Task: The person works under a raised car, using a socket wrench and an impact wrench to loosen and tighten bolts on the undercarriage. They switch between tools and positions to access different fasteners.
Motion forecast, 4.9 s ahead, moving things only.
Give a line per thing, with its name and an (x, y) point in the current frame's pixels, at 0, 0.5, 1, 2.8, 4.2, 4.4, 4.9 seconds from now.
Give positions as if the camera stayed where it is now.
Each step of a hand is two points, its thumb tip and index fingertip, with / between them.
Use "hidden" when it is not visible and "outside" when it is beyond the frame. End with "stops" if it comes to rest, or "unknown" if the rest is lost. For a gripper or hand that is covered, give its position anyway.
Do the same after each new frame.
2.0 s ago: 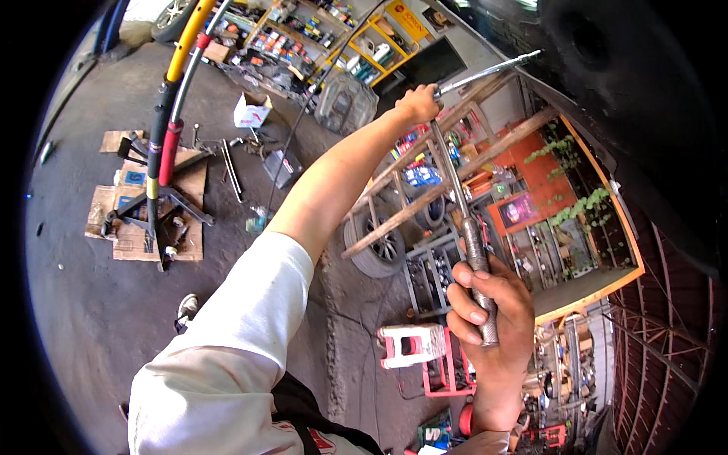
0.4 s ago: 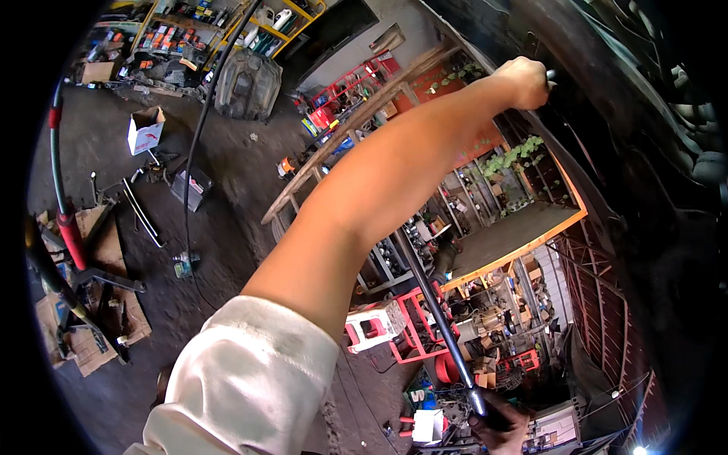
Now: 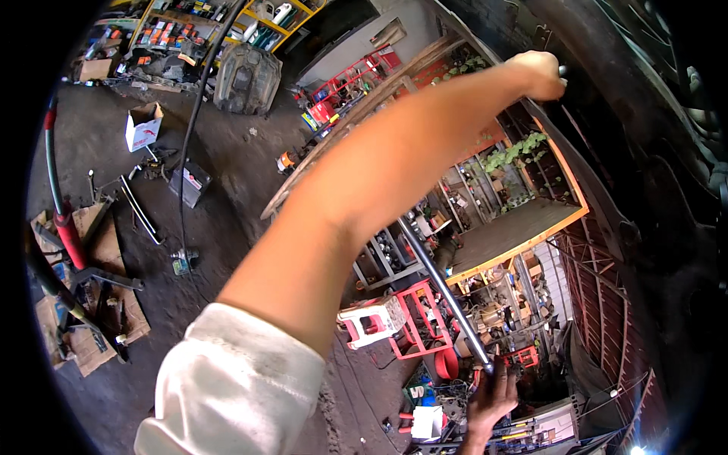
long chrome socket wrench with extension bar: (419, 248) (410, 240) (370, 189) hidden (340, 179) (323, 202) (383, 124)
left hand: (561, 89)/(544, 89) (576, 88)/(555, 95) (567, 87)/(554, 97) (566, 116)/(560, 110) (588, 107)/(579, 83) (509, 154)/(511, 93) (490, 156)/(451, 96)
right hand: (490, 374)/(503, 359) (516, 402)/(533, 392) (473, 380)/(491, 366) (409, 309)/(420, 303) (428, 297)/(425, 309) (427, 304)/(424, 318) (352, 282)/(365, 271)

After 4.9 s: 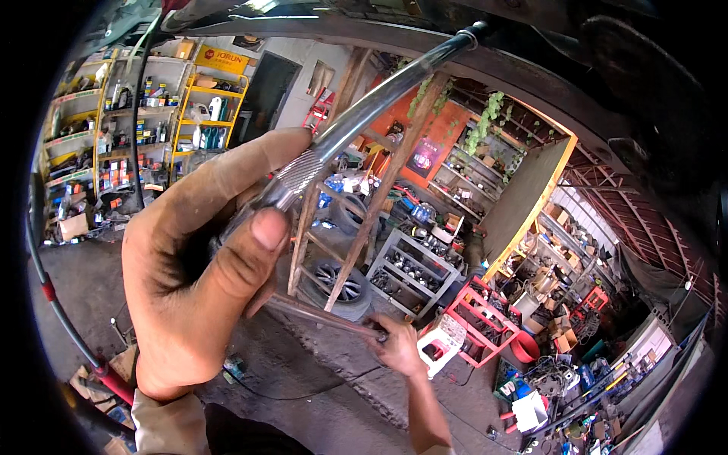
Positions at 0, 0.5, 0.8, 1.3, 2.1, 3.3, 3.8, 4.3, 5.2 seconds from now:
long chrome socket wrench with extension bar: (290, 188) (295, 185) (331, 207) (385, 220) (374, 197) (408, 200) (429, 223) (434, 261) (399, 271)
left hand: (299, 211)/(281, 144) (312, 212)/(283, 140) (341, 244)/(315, 180) (379, 249)/(368, 203) (383, 225)/(377, 202) (398, 227)/(379, 225) (402, 215)/(380, 210) (394, 228)/(379, 230) (387, 209)/(367, 214)
right hand: (364, 336)/(371, 319) (486, 93)/(499, 59) (475, 112)/(492, 78) (474, 117)/(492, 84) (478, 284)/(483, 276) (519, 316)/(528, 320) (521, 296)/(528, 292) (517, 319)/(530, 325) (544, 439)/(560, 426)

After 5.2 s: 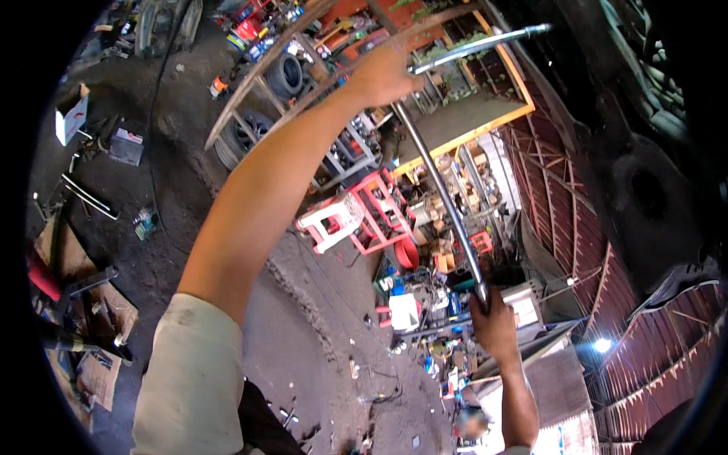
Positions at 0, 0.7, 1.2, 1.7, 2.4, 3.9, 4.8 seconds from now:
long chrome socket wrench with extension bar: (409, 125) (407, 135) (422, 181) (429, 65) (424, 56) (312, 299) (404, 286)
left hand: (421, 80)/(395, 77) (426, 73)/(397, 73) (396, 57)/(392, 58) (387, 83)/(382, 70) (374, 64)/(371, 62) (314, 294)/(311, 280) (563, 110)/(577, 99)
right hand: (473, 299)/(483, 294) (495, 379)/(479, 335) (496, 421)/(459, 406) unknown

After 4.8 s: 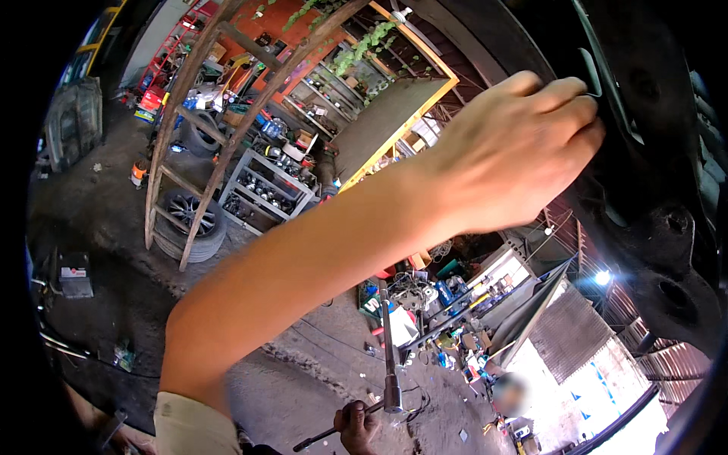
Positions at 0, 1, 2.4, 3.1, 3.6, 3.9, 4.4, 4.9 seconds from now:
long chrome socket wrench with extension bar: (390, 370) (466, 406) (326, 360) (233, 274) (162, 180) (101, 148) hidden hidden
left hand: (557, 155)/(577, 131) (537, 176)/(555, 161) (272, 351)/(242, 344) (144, 341)/(114, 353) (102, 145)/(78, 134) (94, 114)/(72, 111) unknown
right hand: (352, 404)/(344, 417) (397, 394)/(388, 409) (325, 387)/(325, 392) (257, 306)/(260, 309) (174, 206)/(177, 219) (103, 177)/(107, 182) (72, 230)/(64, 224) (82, 130)/(85, 119)

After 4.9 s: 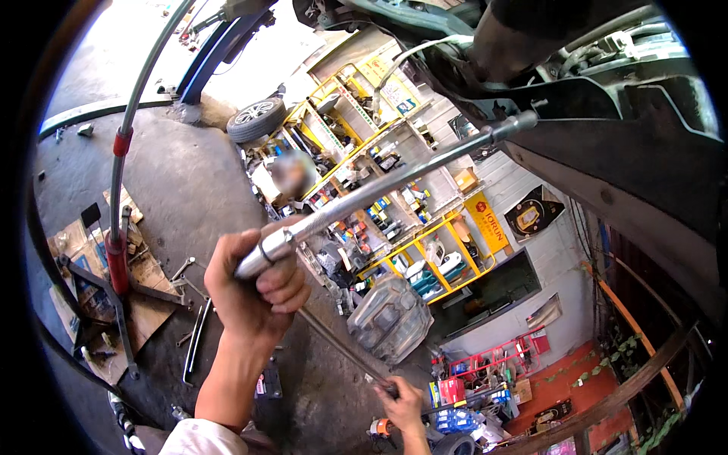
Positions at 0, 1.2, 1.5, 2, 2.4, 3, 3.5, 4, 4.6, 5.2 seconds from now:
long chrome socket wrench with extension bar: (313, 224) (340, 140) (339, 149) (340, 150) (328, 156) (332, 161) (324, 141) (324, 142) (340, 192) (255, 226)
left hand: (248, 226)/(299, 218) (362, 81)/(364, 107) (385, 86)/(364, 114) (391, 101)/(374, 121) (382, 106)/(368, 124) (386, 111)/(371, 132) (383, 91)/(366, 110) (383, 88)/(360, 107) (395, 125)/(379, 147) (267, 244)/(247, 248)
right hand: (373, 388)/(386, 383) (327, 417)/(335, 420) (315, 424)/(320, 425) (312, 426)/(320, 426) (296, 435)/(305, 430) (301, 432)/(311, 422) (277, 423)/(284, 421) (295, 429)/(302, 426) (376, 434)/(383, 428) (277, 384)/(285, 384)

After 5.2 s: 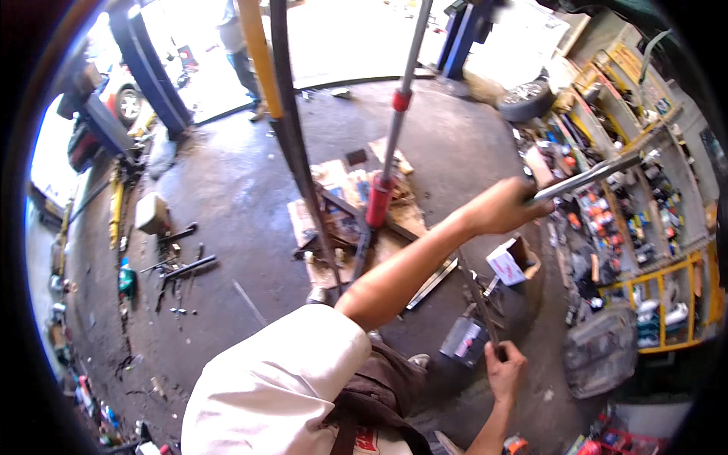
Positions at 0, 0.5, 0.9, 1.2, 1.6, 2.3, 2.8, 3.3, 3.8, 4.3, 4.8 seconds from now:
long chrome socket wrench with extension bar: (540, 197) (440, 313) (434, 321) (427, 312) (418, 299) (403, 310) (399, 312) (412, 309) (415, 301) (424, 294) (431, 295)
left hand: (553, 212)/(531, 212) (459, 309)/(444, 321) (444, 326)/(434, 334) (438, 316)/(431, 325) (429, 301)/(426, 311) (411, 303)/(407, 310) (414, 314)/(410, 320) (426, 310)/(423, 319) (430, 306)/(430, 314) (439, 297)/(439, 308) (457, 318)/(457, 328)
right hand: (491, 346)/(496, 351) (408, 376)/(414, 380) (405, 367)/(407, 374) (411, 360)/(415, 367) (411, 348)/(415, 355) (409, 348)/(413, 347) (412, 358)/(418, 355) (420, 356)/(428, 356) (424, 351)/(433, 353) (430, 345)/(441, 342) (434, 329)/(443, 326)

